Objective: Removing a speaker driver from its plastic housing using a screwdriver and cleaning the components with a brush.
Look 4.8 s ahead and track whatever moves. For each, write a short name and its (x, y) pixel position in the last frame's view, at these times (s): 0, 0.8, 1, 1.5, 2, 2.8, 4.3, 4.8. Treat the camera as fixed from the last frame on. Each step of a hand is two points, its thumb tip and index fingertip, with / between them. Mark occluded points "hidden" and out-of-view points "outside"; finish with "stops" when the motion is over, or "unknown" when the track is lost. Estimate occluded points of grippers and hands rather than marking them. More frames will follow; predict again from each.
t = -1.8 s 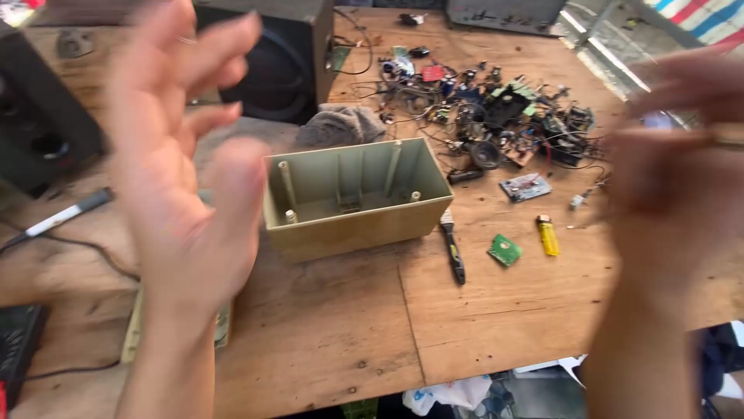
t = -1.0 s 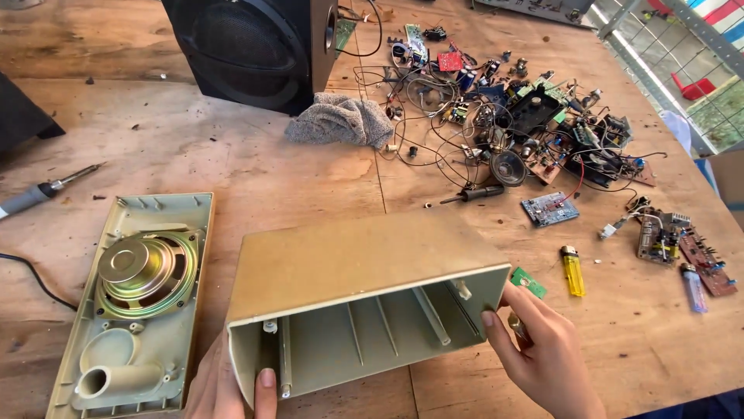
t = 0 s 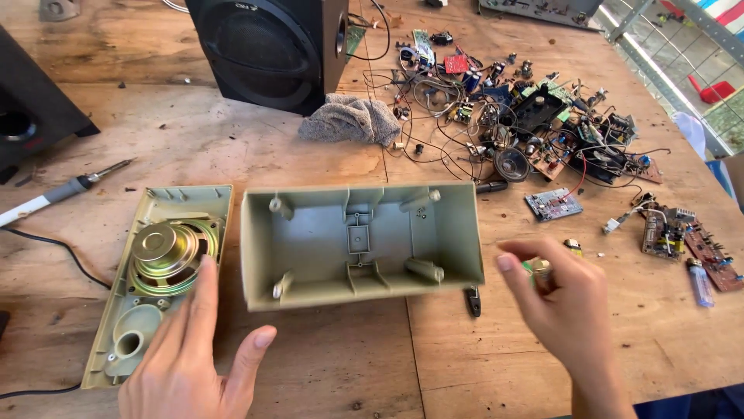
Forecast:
beige plastic speaker housing box: (362, 244) (362, 244) (362, 244) (362, 244) (362, 244) (354, 224) (341, 166) (341, 166)
front panel with brass speaker driver: (160, 283) (160, 283) (160, 283) (160, 283) (160, 283) (160, 283) (160, 283) outside
clear screwdriver with brass cap: (539, 271) (571, 272) (568, 271) (557, 269) (515, 250) (493, 235) (554, 222) (590, 242)
left hand: (268, 325)/(205, 258) (224, 341)/(160, 255) (216, 338)/(156, 257) (212, 334)/(154, 256) (251, 294)/(204, 234) (258, 262)/(254, 224) (171, 346)/(142, 337) outside
right hand: (500, 259)/(497, 255) (531, 251)/(522, 255) (528, 250)/(520, 254) (520, 251)/(512, 257) (479, 237)/(478, 212) (473, 220)/(466, 254) (541, 198)/(514, 203) (586, 216)/(571, 234)

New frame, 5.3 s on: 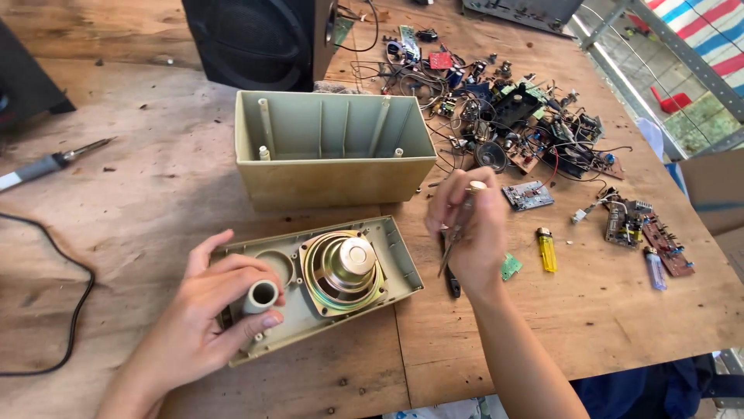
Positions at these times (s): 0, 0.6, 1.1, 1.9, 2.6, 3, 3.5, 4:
front panel with brass speaker driver: (314, 284) (320, 256) (312, 261) (308, 263) (306, 265) (306, 253) stops
clear screwdriver with brass cap: (462, 221) (411, 239) (401, 247) (403, 255) (384, 247) stops
left hand: (281, 318)/(276, 307) (365, 286)/(344, 249) (361, 268)/(346, 244) (362, 270)/(345, 251) (360, 271)/(346, 249) (375, 267)/(386, 249) (395, 264)/(370, 259) (396, 273)/(375, 266)
right hand: (478, 187)/(460, 202) (419, 234)/(411, 226) (406, 247)/(404, 236) (410, 242)/(397, 270) (387, 253)/(374, 247) (405, 238)/(400, 242) (390, 253)/(383, 235) (386, 254)/(377, 243)

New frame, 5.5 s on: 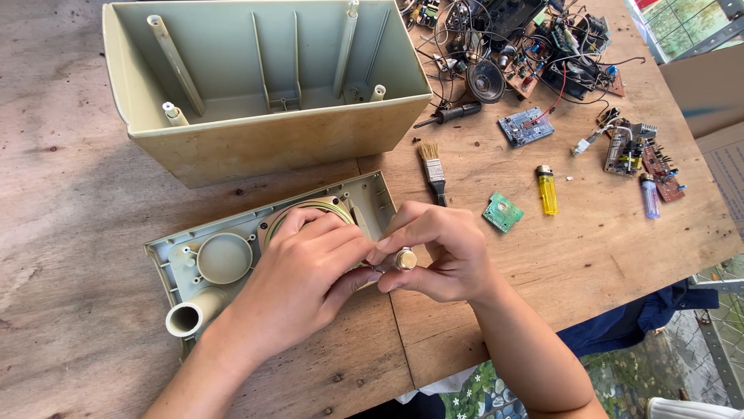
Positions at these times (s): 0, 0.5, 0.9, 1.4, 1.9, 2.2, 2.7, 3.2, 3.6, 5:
front panel with brass speaker driver: (274, 261) (279, 260) (280, 260) (279, 260) (282, 259) (283, 258) (287, 257) (287, 257) (285, 257) (292, 254)
clear screwdriver with brass cap: (399, 261) (391, 257) (391, 258) (386, 264) (387, 247) (471, 219) (450, 217) (458, 213) (506, 178) (441, 180)
left hand: (371, 273)/(373, 263) (374, 270)/(364, 268) (371, 272)/(365, 267) (366, 278)/(356, 267) (363, 270)/(360, 254) (365, 267)/(349, 272) (359, 257)/(349, 269) (364, 254)/(351, 267) (364, 253)/(351, 268) (373, 269)/(366, 252)
right hand: (382, 285)/(388, 248) (394, 266)/(373, 247) (400, 270)/(364, 257) (367, 275)/(349, 245) (363, 259)/(359, 239) (467, 231)/(436, 204) (437, 226)/(421, 203) (444, 223)/(428, 199) (487, 188)/(473, 163) (420, 190)/(432, 177)

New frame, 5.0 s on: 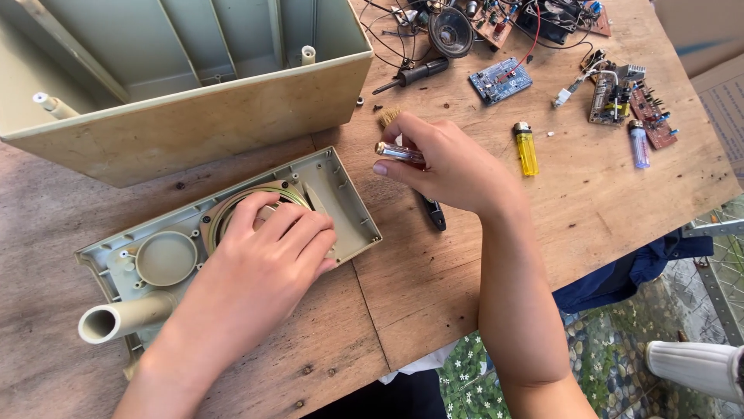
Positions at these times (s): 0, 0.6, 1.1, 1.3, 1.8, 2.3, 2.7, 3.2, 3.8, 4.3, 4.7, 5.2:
clear screwdriver with brass cap: (401, 152) (425, 154) (402, 148) (404, 159) (402, 185) (410, 213) (435, 244) (451, 240) (457, 252) (453, 263) (458, 257) (434, 269)
paintbrush with black and yellow handle: (418, 180) (417, 166) (403, 162) (394, 166) (380, 161) (399, 172) (413, 200) (428, 198) (434, 208) (427, 220) (433, 216) (417, 229)
left hand: (330, 258)/(320, 241) (335, 250)/(312, 243) (328, 246)/(307, 253) (334, 244)/(312, 243) (362, 256)/(358, 253) (357, 249)/(351, 249) (362, 259)/(357, 247) (361, 267)/(348, 237) (364, 266)/(363, 247) (367, 270)/(364, 256) (360, 266)/(362, 244) (356, 263)/(352, 257)
right hand: (379, 166)/(392, 149) (403, 173)/(446, 166) (385, 165)/(421, 161) (370, 170)/(399, 172) (357, 173)/(368, 178) (369, 186)/(387, 198) (390, 222)/(390, 222) (407, 219)/(402, 221) (413, 230)/(401, 222) (403, 247)/(403, 237) (409, 238)/(402, 221) (385, 244)/(393, 224)

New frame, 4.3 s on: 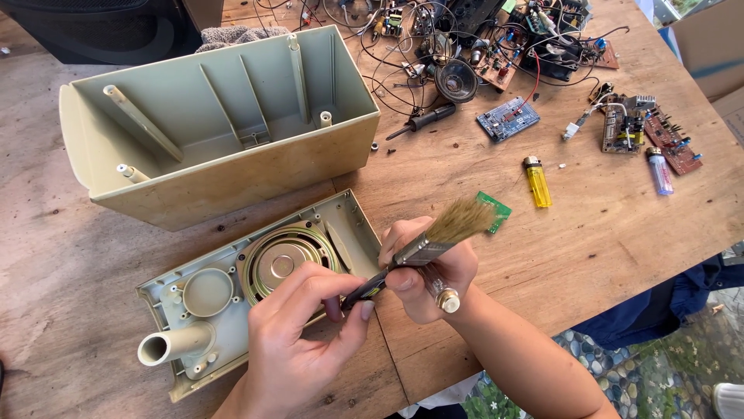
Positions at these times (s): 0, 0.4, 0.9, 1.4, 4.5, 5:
clear screwdriver with brass cap: (442, 292) (447, 286) (427, 298) (424, 182) (395, 206) (391, 213)
paintbrush with black and yellow handle: (414, 254) (421, 250) (407, 261) (416, 192) (406, 193) (406, 193)
right hand: (393, 278)/(399, 269) (400, 270)/(399, 255) (382, 275)/(390, 257) (402, 181)/(422, 192) (398, 220)/(401, 208) (384, 227)/(382, 215)

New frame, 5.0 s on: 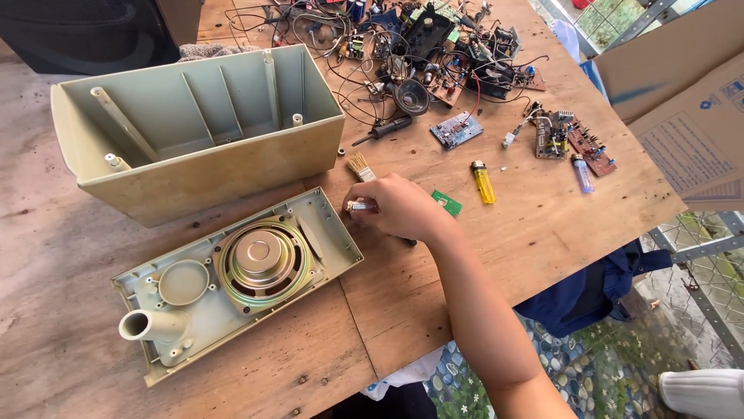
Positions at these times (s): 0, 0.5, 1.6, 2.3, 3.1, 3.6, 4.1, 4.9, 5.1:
clear screwdriver with brass cap: (362, 206) (378, 156) (320, 208) (291, 208) (288, 177) (255, 178) (239, 200) (256, 196) (265, 193)
right hand: (355, 218)/(354, 209) (358, 160)/(376, 169) (315, 215)/(318, 197) (281, 219)/(279, 193) (279, 180)/(272, 167) (245, 179)/(247, 190) (213, 174)/(262, 202) (258, 191)/(247, 190) (264, 173)/(251, 176)

